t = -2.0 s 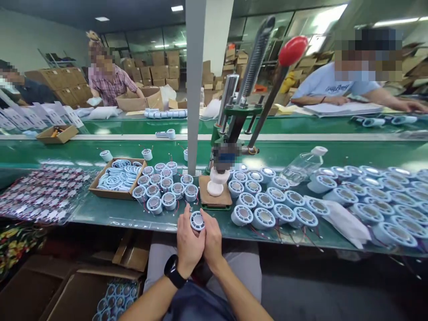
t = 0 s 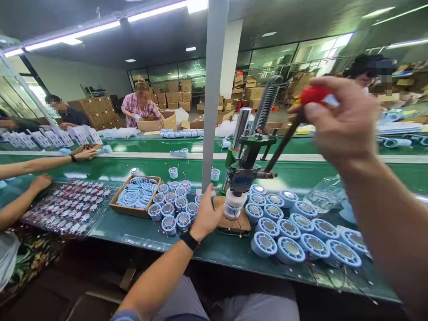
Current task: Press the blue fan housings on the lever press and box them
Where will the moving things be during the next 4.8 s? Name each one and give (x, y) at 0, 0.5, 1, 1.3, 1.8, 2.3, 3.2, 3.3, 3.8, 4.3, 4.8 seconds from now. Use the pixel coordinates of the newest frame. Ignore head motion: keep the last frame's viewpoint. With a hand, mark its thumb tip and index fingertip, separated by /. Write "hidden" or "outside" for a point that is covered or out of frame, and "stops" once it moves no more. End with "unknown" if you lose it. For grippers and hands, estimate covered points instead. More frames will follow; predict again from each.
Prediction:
press lever with red knob: (313, 95) (305, 91) (305, 91) (305, 91) (305, 91) (305, 91) (305, 91) (305, 91) (305, 91) (305, 91) (303, 87)
blue fan housing: (232, 208) (236, 204) (370, 207) (333, 208) hidden hidden hidden hidden hidden hidden hidden
blue fan housing: hidden hidden hidden hidden hidden (283, 176) (226, 243) (226, 242) (227, 242) (225, 243) (234, 205)
blue plastic ring: hidden hidden hidden (214, 247) (208, 242) (205, 243) hidden hidden hidden hidden hidden
left hand: (220, 204)/(209, 184) (158, 184)/(157, 189) unknown
right hand: (302, 117)/(299, 96) (228, 204)/(248, 192) (353, 213)/(359, 201) (331, 211)/(331, 204) unknown

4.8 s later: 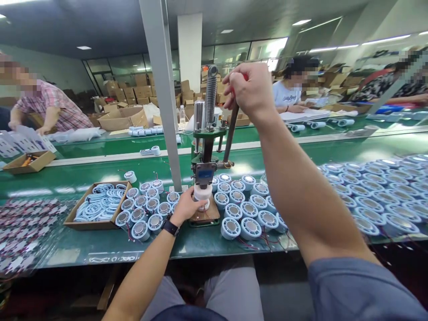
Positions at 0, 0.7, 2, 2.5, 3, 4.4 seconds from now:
blue fan housing: (203, 199) (202, 201) (101, 238) stops
blue fan housing: (179, 210) (179, 210) (179, 210) (181, 211) (205, 241) (190, 239)
blue plastic ring: hidden hidden hidden (174, 251) (181, 244) hidden
left hand: (206, 201)/(202, 188) (203, 209)/(194, 188) (101, 210)/(107, 209) (167, 254)/(177, 257) (183, 251)/(179, 229) (193, 244)/(181, 223)

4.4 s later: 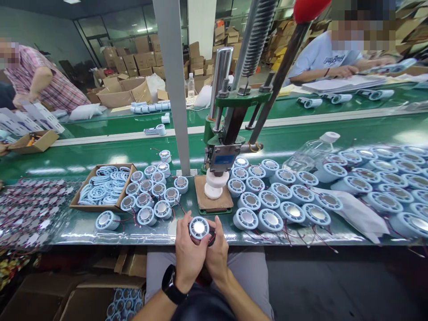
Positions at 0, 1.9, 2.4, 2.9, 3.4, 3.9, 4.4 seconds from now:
blue fan housing: (199, 229) (209, 217) (76, 230) (79, 227) (83, 223) (87, 220) (87, 220)
blue fan housing: hidden hidden hidden hidden (223, 243) (219, 230) (215, 230)
left hand: (202, 233)/(190, 212) (219, 224)/(206, 202) (86, 223)/(78, 223) (94, 192)/(102, 184) (119, 170)/(117, 167) (187, 229)/(195, 220) (188, 234)/(184, 214)

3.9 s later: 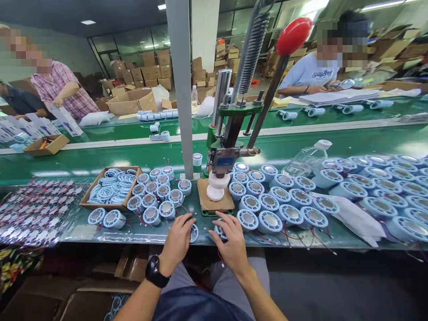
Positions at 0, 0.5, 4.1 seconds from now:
blue fan housing: (221, 231) (218, 231) (128, 221)
left hand: (191, 228)/(198, 221) (191, 234)/(187, 214) (121, 164)/(117, 171)
right hand: (214, 230)/(212, 223) (214, 237)/(221, 220) (278, 144)/(278, 136)

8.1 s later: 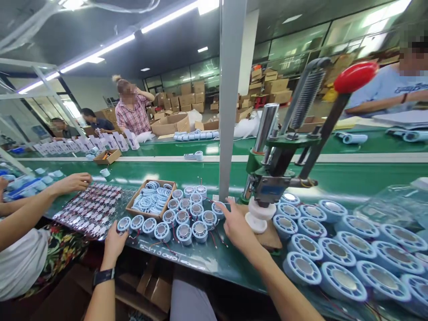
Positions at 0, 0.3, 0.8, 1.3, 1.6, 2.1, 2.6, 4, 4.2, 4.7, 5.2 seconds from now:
press lever with red knob: (355, 77) (355, 77) (355, 77) (355, 77) (355, 77) (355, 77) (355, 77) (355, 77) (355, 77) (337, 70) (351, 65)
blue fan housing: (219, 210) (222, 207) (250, 263) (262, 268) (263, 269) (267, 274) (245, 265) (242, 265) (240, 262) (246, 236) (251, 214)
blue plastic ring: hidden hidden hidden (145, 185) (163, 193) (229, 263) hidden hidden hidden hidden hidden
left hand: (126, 229)/(120, 220) (122, 218)/(126, 204) (152, 191)/(151, 191) (148, 187)/(147, 185) (170, 195)/(167, 190) (229, 273)/(230, 248) (251, 275)/(239, 234) (248, 270)/(238, 248) (248, 268)/(237, 247) unknown
right hand: (233, 221)/(217, 204) (222, 211)/(213, 203) (263, 279)/(238, 262) (263, 277)/(257, 277) (256, 269)/(256, 262) (258, 274)/(267, 254) (252, 279)/(251, 252) (253, 272)/(253, 248) (254, 278)/(244, 248) (415, 27)/(341, 47) outside/(349, 54)

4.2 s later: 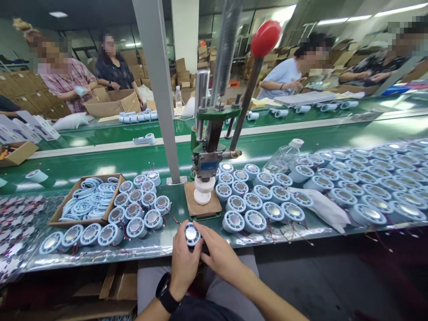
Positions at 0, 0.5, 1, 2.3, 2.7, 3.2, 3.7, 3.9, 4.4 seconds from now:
press lever with red knob: (265, 38) (247, 38) (256, 32) hidden (256, 59) stops
blue fan housing: (192, 235) (198, 210) (203, 190) (128, 258) (124, 252) (145, 227) (146, 226) (143, 226) (140, 226)
blue fan housing: (163, 205) (163, 205) (163, 205) (163, 205) (165, 205) (175, 194) (179, 191) (177, 193) (179, 208)
blue fan housing: (153, 219) (153, 219) (153, 219) (153, 219) (153, 221) (160, 207) (166, 209) (166, 210) (170, 226)
right hand: (202, 245)/(192, 224) outside/(249, 13) outside/(254, 19) unknown

